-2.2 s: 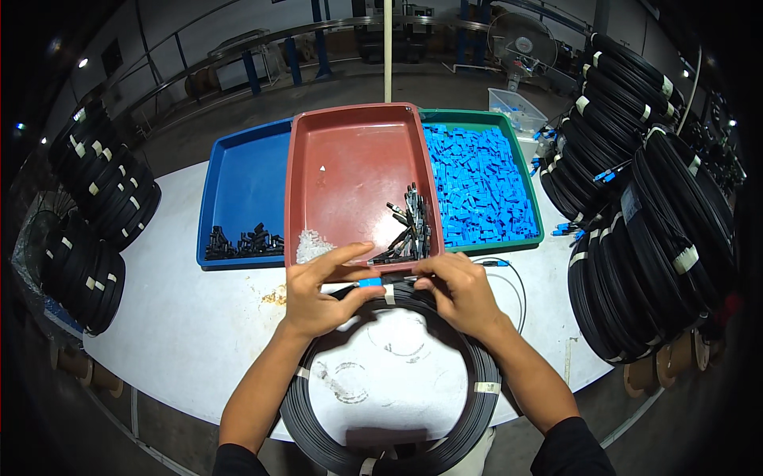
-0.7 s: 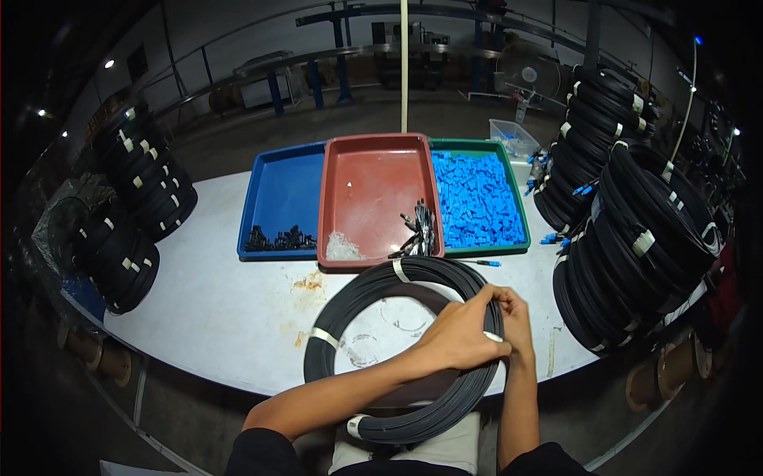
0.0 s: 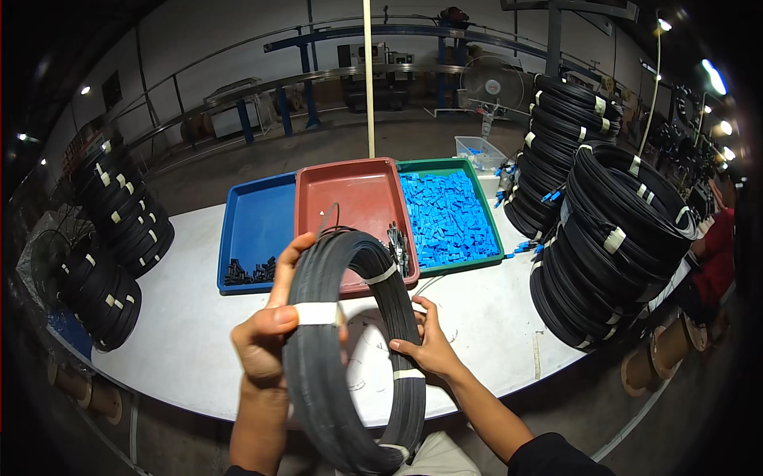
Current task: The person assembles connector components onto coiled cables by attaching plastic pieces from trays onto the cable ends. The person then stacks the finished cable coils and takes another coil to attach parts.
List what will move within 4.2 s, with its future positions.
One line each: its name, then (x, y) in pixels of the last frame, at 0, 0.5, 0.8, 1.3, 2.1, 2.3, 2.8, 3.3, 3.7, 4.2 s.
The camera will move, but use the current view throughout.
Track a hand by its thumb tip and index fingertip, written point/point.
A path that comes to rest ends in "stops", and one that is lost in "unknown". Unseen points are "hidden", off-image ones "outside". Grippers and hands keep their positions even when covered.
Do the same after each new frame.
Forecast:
thick black cable coil with blue connectors: (354, 351) (329, 365) (361, 378) (376, 380) (382, 381) stops
left hand: (266, 318)/(306, 235) (241, 332)/(245, 288) (283, 361)/(266, 319) (301, 373)/(272, 329) (316, 367)/(276, 333) (309, 350)/(269, 318) (315, 306)/(309, 267) (316, 316)/(319, 305) (317, 301)/(322, 291) (309, 327)/(314, 320)
right hand: (389, 344)/(414, 299) (397, 344)/(402, 305) (424, 348)/(422, 312) (450, 310)/(461, 298) (465, 277)/(471, 268) (444, 255)/(435, 253) (377, 289)/(375, 291) (404, 280)/(396, 269) (431, 282)/(425, 272) (447, 320)/(431, 309)

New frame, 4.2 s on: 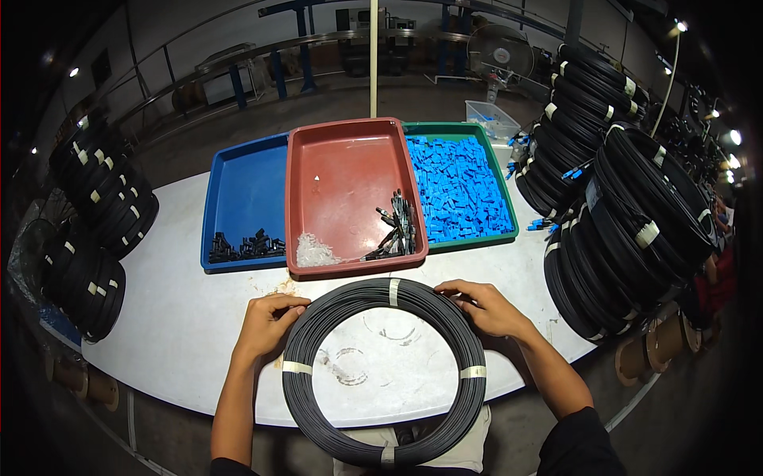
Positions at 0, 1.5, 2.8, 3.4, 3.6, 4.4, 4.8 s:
thick black cable coil with blue connectors: (384, 371) (386, 361) (600, 148) (681, 168) (677, 173) (672, 170) (676, 162)
left hand: (302, 310)/(307, 301) (324, 365)/(301, 316) (428, 189)/(411, 127) (611, 149)/(591, 115) (609, 152)/(591, 122) (611, 157)/(591, 124) (620, 143)/(576, 105)
right hand: (454, 303)/(437, 290) (446, 367)/(469, 307) (667, 238)/(665, 156) (708, 229)/(706, 192) (703, 229)/(701, 195) (699, 233)/(696, 200) (700, 225)/(703, 205)

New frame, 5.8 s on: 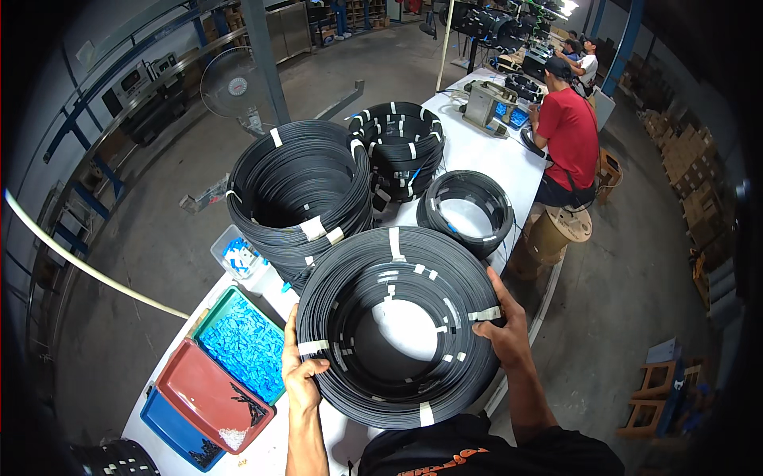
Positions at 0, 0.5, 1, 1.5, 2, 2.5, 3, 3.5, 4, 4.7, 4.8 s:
thick black cable coil with blue connectors: (399, 326) (401, 327) (403, 322) (367, 369) stops
thin black cable coil: hidden hidden hidden hidden hidden hidden hidden hidden outside (308, 459) (308, 456)
left hand: (319, 367)/(292, 307) (312, 348)/(295, 306) (313, 341)/(300, 301) (246, 456)/(239, 437) outside unknown
right hand: (481, 328)/(491, 267) (482, 316)/(490, 268) (506, 284)/(510, 250) (316, 460)/(303, 455) outside/(204, 475) unknown

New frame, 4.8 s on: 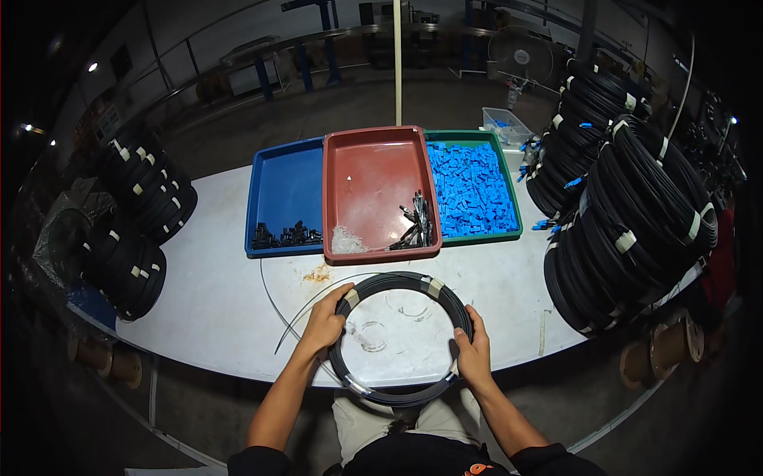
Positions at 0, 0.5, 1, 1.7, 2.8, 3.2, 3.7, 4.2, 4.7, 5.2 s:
thin black cable coil: (399, 338) (396, 337) (397, 342) (396, 341) (398, 341) (393, 345) (386, 346) (385, 345) (376, 336) (368, 331)
left hand: (338, 319)/(350, 284) (312, 322)/(313, 306) (346, 353)/(326, 329) (295, 341)/(285, 338) (331, 323)/(330, 311) (337, 325)/(336, 299) (364, 301)/(377, 280) (380, 304)/(383, 285) (286, 281)/(289, 273) (266, 237)/(274, 232)
right hand: (456, 330)/(464, 307) (453, 335)/(466, 313) (382, 283)/(384, 268) (392, 246)/(392, 247) (389, 249)/(390, 249) (406, 250)/(405, 252) (396, 234)/(401, 228) (346, 240)/(346, 234) (343, 259)/(345, 258) (342, 265)/(343, 261)

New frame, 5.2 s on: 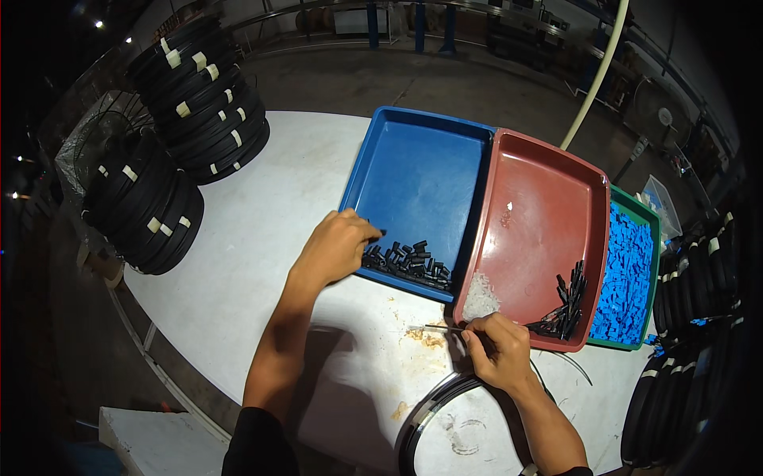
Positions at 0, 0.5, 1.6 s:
left hand: (362, 238)/(376, 235) (364, 232)/(372, 223) (369, 253)/(371, 242)

